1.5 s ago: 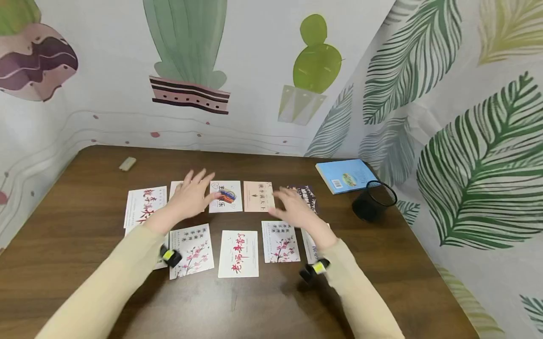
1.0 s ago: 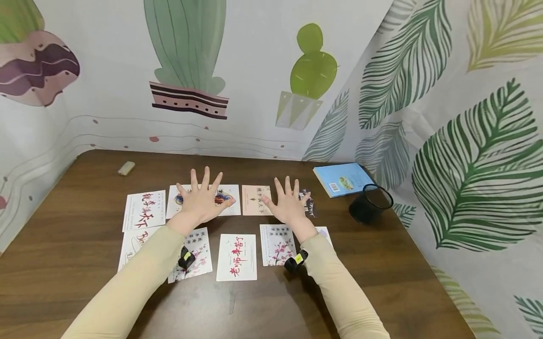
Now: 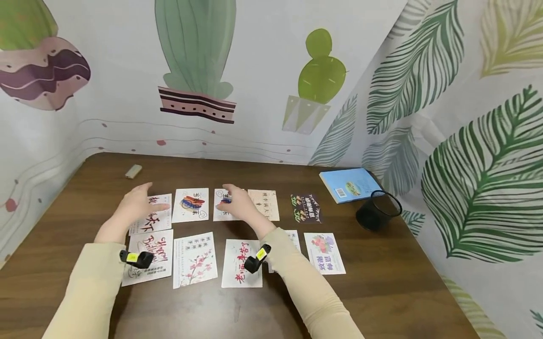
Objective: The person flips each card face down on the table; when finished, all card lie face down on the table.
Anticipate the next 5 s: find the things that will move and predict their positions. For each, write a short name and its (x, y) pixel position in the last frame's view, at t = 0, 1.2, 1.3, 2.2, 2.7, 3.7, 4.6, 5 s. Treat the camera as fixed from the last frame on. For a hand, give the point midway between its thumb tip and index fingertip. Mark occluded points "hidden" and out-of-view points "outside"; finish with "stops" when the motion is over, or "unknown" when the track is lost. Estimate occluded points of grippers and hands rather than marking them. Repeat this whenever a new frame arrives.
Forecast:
white card with red calligraphy: (151, 214) (150, 211) (149, 211) (148, 208) (148, 206) (146, 191) (152, 186) (147, 184)
left hand: (159, 195) (148, 207) (147, 206) (135, 200) (139, 205) (142, 188) (149, 182) (143, 182)
right hand: (220, 195) (171, 208) (169, 209) (166, 210) (167, 211) (143, 194) (145, 190) (158, 189)

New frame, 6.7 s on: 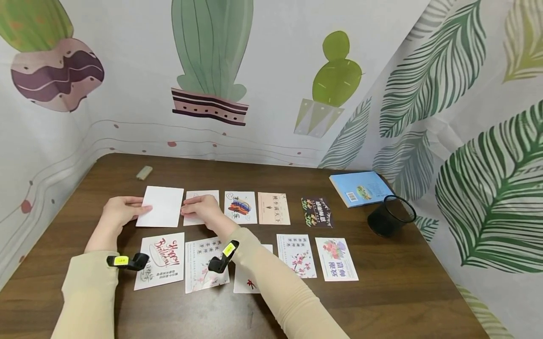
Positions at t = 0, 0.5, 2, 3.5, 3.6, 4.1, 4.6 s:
left hand: (148, 205) (146, 204) (186, 199) (214, 213) (214, 214) (212, 214) (212, 208)
right hand: (182, 207) (187, 205) (221, 201) stops

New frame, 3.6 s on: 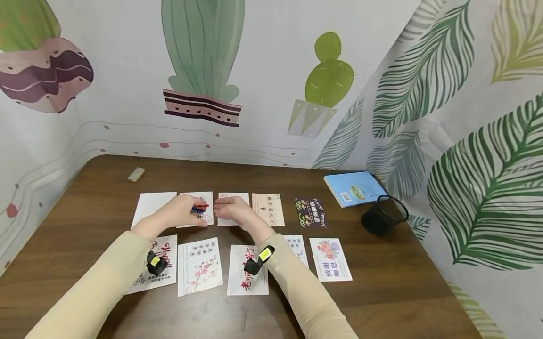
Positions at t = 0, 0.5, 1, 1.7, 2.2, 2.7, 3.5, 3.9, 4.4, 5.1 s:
birthday card with red and blue picture: (195, 208) (195, 208) (196, 205) (199, 205) (207, 197) (209, 194) (206, 194) (206, 193) (202, 198) (197, 205)
left hand: (207, 216) (205, 216) (205, 209) (208, 210) (205, 193) (212, 190) (209, 187) (201, 186) (188, 191) (184, 201)
right hand: (215, 208) (216, 208) (213, 205) (211, 204) (218, 196) (216, 193) (206, 197) (210, 196) (219, 197) (213, 205)

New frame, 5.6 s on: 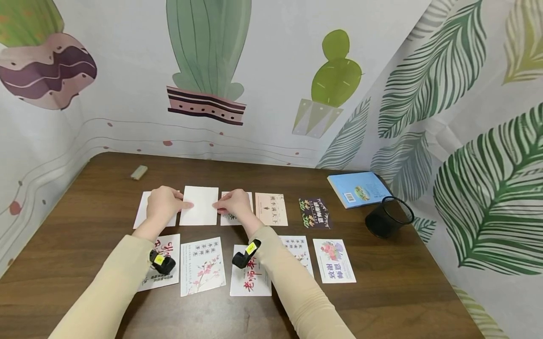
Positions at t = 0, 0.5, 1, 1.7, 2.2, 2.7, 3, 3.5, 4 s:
left hand: (187, 203) (187, 204) (189, 200) (231, 203) (239, 204) stops
right hand: (216, 206) (211, 209) (212, 206) (248, 206) (254, 210) (255, 209) (254, 204) (250, 193) (250, 195)

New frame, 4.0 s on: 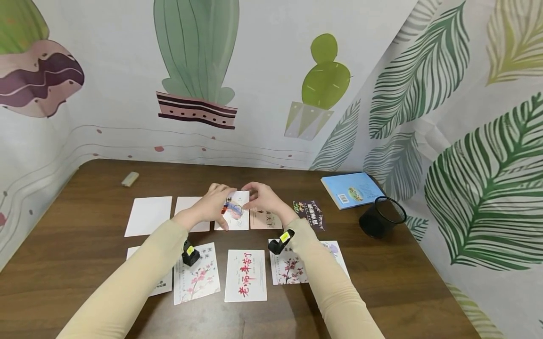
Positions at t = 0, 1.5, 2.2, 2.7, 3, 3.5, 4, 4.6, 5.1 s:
birthday card with red and blue picture: (232, 210) (240, 201) (241, 199) (237, 197) (239, 195) (236, 196) (236, 198) (236, 197) (234, 203)
left hand: (233, 208) (229, 201) (225, 196) (240, 195) (243, 194) (242, 192) (236, 192) (223, 192) (221, 197)
right hand: (243, 199) (251, 195) (249, 201) (244, 197) (242, 196) (236, 198) (238, 201) (254, 195) (250, 201)

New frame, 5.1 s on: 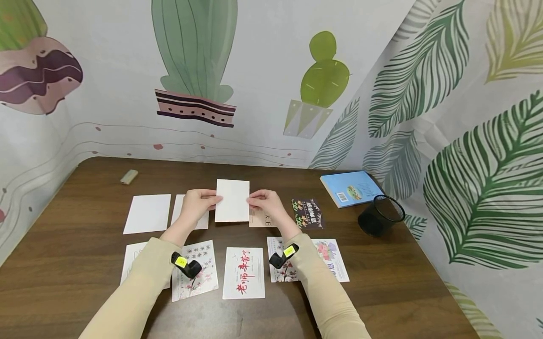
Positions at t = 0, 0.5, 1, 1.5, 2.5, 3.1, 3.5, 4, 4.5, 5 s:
birthday card with red and blue picture: (232, 201) (230, 207) (230, 209) stops
left hand: (220, 195) (217, 202) (217, 205) (217, 207) (254, 204) (263, 208) stops
right hand: (248, 199) (246, 206) (246, 208) (247, 207) (282, 205) (280, 204) (275, 205) (271, 207) stops

